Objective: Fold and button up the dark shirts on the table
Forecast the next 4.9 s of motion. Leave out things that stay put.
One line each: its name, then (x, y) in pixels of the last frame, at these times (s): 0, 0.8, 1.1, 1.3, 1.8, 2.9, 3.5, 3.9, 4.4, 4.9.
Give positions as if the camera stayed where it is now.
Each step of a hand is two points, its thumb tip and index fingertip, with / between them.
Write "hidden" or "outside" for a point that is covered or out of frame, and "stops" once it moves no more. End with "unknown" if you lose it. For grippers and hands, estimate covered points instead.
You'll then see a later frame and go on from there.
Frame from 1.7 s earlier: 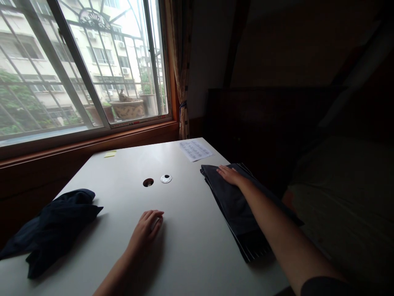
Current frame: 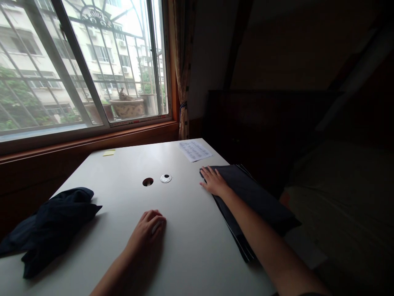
navy short-sleeved button shirt: (52, 225) (52, 225) (52, 225) (52, 225) (52, 225) (66, 224) (110, 233) (113, 227) (129, 231) (147, 222)
left hand: (160, 225)/(166, 222) (163, 227)/(167, 222) (163, 227)/(168, 222) (163, 228)/(168, 222) (159, 225)/(165, 219) (109, 216)/(115, 205) (160, 242)/(170, 231) (138, 261)/(148, 237) (107, 241)/(114, 237) (92, 211)/(98, 207)
right hand: (201, 183)/(200, 171) (218, 192)/(220, 181) (221, 207)/(221, 192) (221, 215)/(220, 198) (216, 234)/(215, 216) (205, 239)/(198, 227) (205, 238)/(202, 220) (193, 221)/(192, 202) (207, 205)/(205, 193) (229, 172)/(235, 162)

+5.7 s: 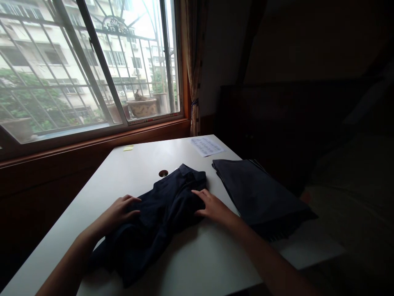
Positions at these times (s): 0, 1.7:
navy short-sleeved button shirt: (157, 218) (150, 209)
left hand: (136, 212)/(140, 203) (128, 231)/(125, 217)
right hand: (197, 211)/(192, 192) (177, 216)/(181, 223)

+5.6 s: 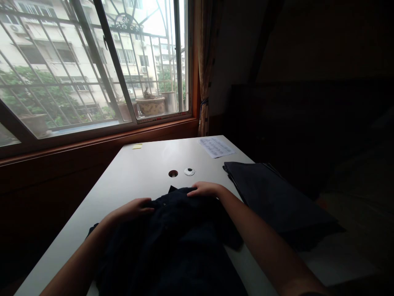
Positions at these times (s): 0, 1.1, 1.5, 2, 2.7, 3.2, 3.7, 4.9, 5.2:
navy short-sleeved button shirt: (169, 243) (166, 237) (167, 236) (167, 236) (167, 236) (167, 238) (167, 236) (170, 229) (171, 229)
left hand: (154, 209)/(152, 206) (142, 196)/(140, 196) (138, 189)/(138, 189) (153, 198)/(152, 189) (154, 191)/(152, 183) (154, 194)/(154, 188) (156, 193)/(154, 188) (159, 184)/(157, 179) (159, 183)/(158, 178)
right hand: (187, 195)/(192, 197) (197, 196)/(191, 182) (205, 191)/(200, 178) (186, 194)/(184, 189) (182, 188)/(180, 181) (187, 190)/(186, 186) (186, 191)/(187, 184) (190, 182)/(193, 175) (197, 176)/(199, 173)

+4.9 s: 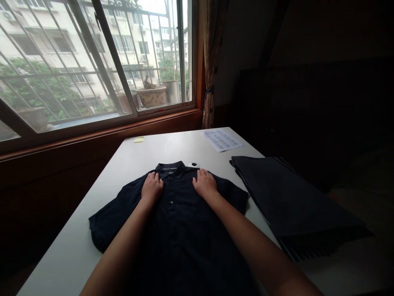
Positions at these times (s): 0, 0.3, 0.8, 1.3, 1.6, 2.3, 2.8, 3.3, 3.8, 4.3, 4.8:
navy short-sleeved button shirt: (174, 226) (175, 226) (175, 218) (177, 204) (177, 199) (177, 201) (175, 203) (174, 202) (174, 207) (176, 212) (176, 208)
left hand: (161, 179)/(160, 174) (162, 178)/(160, 173) (161, 175)/(160, 170) (163, 165)/(161, 161) (166, 162)/(164, 157) (130, 174)/(131, 170) (113, 177)/(109, 179) (133, 170)/(133, 165) (143, 199)/(145, 188) (141, 193)/(141, 187) (144, 180)/(143, 174)
right hand: (194, 178)/(198, 170) (202, 171)/(203, 168) (201, 163)/(203, 164) (198, 155)/(199, 155) (197, 152)/(198, 152) (204, 155)/(206, 153) (215, 160)/(217, 158) (203, 161)/(202, 157) (206, 195)/(203, 184) (209, 190)/(207, 182) (198, 174)/(198, 168)

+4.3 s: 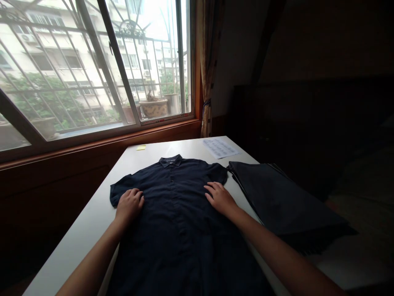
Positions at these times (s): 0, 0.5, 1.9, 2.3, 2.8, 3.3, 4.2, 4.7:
navy short-sleeved button shirt: (177, 215) (176, 212) (176, 200) (176, 199) (175, 203) (176, 207) (176, 201) (175, 198)
left hand: (143, 197)/(143, 192) (146, 185)/(145, 180) (148, 171)/(145, 168) (147, 170)/(145, 166) (144, 181)/(144, 175) (139, 187)/(140, 181) (140, 177)/(138, 173) (141, 173)/(139, 169)
right hand: (207, 194)/(205, 187) (197, 179)/(197, 174) (196, 164)/(198, 160) (195, 164)/(197, 160) (198, 168)/(201, 163) (204, 174)/(204, 169) (203, 170)/(203, 164) (202, 168)/(202, 163)

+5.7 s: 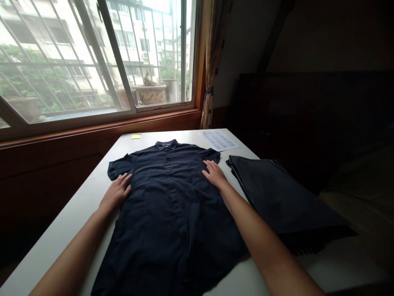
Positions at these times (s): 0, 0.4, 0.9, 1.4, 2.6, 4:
navy short-sleeved button shirt: (171, 201) (170, 208) (170, 214) (170, 217) stops
left hand: (130, 185)/(131, 174) (119, 251)/(127, 235) outside (105, 295)/(114, 269) (90, 284)/(94, 272) (141, 283)/(164, 270)
right hand: (204, 171)/(204, 161) (211, 191)/(208, 181) (232, 256)/(226, 239) (225, 278)/(217, 263) (218, 264)/(208, 259) (203, 260)/(205, 267)

